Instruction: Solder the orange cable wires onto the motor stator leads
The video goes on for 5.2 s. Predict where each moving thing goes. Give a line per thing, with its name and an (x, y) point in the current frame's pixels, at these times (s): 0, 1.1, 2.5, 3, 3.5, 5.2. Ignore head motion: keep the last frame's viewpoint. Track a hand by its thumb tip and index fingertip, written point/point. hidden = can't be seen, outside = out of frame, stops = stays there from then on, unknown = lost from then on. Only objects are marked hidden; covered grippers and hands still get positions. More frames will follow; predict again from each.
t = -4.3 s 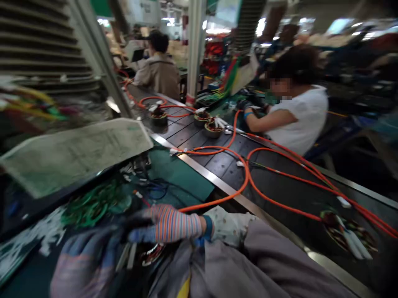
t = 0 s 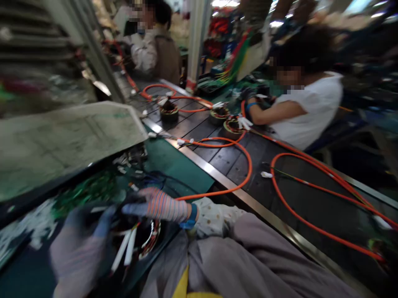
motor stator with orange cable: (139, 236) (149, 236) (126, 241) (122, 244) (127, 241) (134, 239)
left hand: (108, 199)/(114, 202) (144, 211)/(140, 212) (115, 215)/(112, 216) (113, 217)/(109, 220) (114, 216)/(114, 215) (121, 210)/(116, 216)
right hand: (110, 216)/(118, 209) (162, 213)/(157, 207) (143, 189)/(143, 185) (143, 192)/(146, 188) (144, 196)/(148, 189) unknown

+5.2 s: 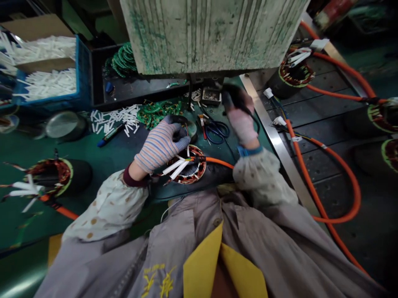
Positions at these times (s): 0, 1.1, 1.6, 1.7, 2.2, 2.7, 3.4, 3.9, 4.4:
black soldering iron: hidden (221, 168) (220, 167) (220, 167) (222, 166) (207, 146) (220, 165) (220, 165) (223, 165)

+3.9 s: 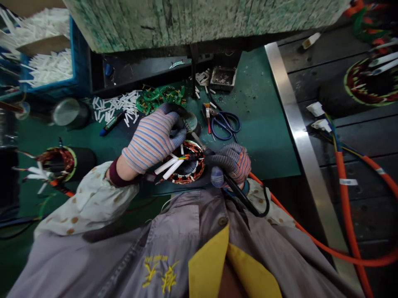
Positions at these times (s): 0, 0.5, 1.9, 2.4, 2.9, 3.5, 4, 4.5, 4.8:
black soldering iron: (220, 170) (224, 170) hidden (220, 167) (214, 154) (209, 141) (222, 164) (217, 151) (215, 144)

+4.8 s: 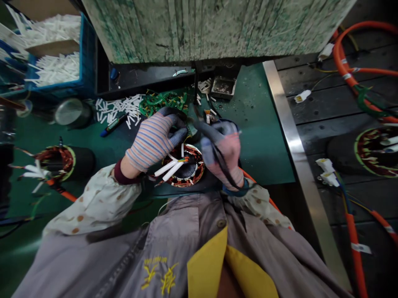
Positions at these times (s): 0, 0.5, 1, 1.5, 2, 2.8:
black soldering iron: (215, 149) (220, 169) (219, 169) hidden hidden hidden
blue-handled scissors: (222, 129) (222, 129) (222, 129) (222, 129) (222, 129) (211, 145)
small curved green circuit board: (186, 129) (186, 129) (186, 129) hidden hidden (180, 135)
left hand: (183, 130)/(180, 129) (181, 128)/(180, 128) (182, 128)/(178, 127) (182, 128)/(179, 127) (181, 126)/(180, 126) (181, 135)/(171, 136)
right hand: (201, 142)/(193, 131) (207, 163)/(200, 159) (202, 162)/(199, 158) unknown

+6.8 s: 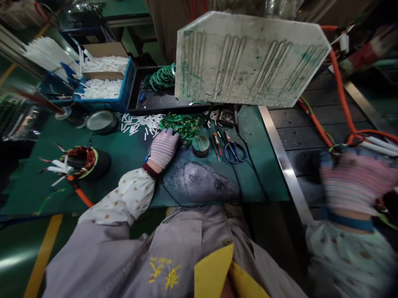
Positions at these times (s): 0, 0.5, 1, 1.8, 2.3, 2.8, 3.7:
motor stator with orange cable: hidden hidden hidden (285, 25) (267, 32) (283, 78) (293, 196)
small flux brush: (217, 143) (217, 137) (206, 150) (222, 147) stops
left hand: (176, 140)/(177, 139) (187, 136)/(199, 135) (193, 138)/(203, 138) (196, 166)/(203, 165) unknown
right hand: (318, 151)/(317, 158) (217, 141)/(217, 141) (208, 155)/(202, 150) (289, 80)/(290, 82) (256, 41)/(265, 23) (274, 84)/(284, 79) (300, 190)/(285, 182)

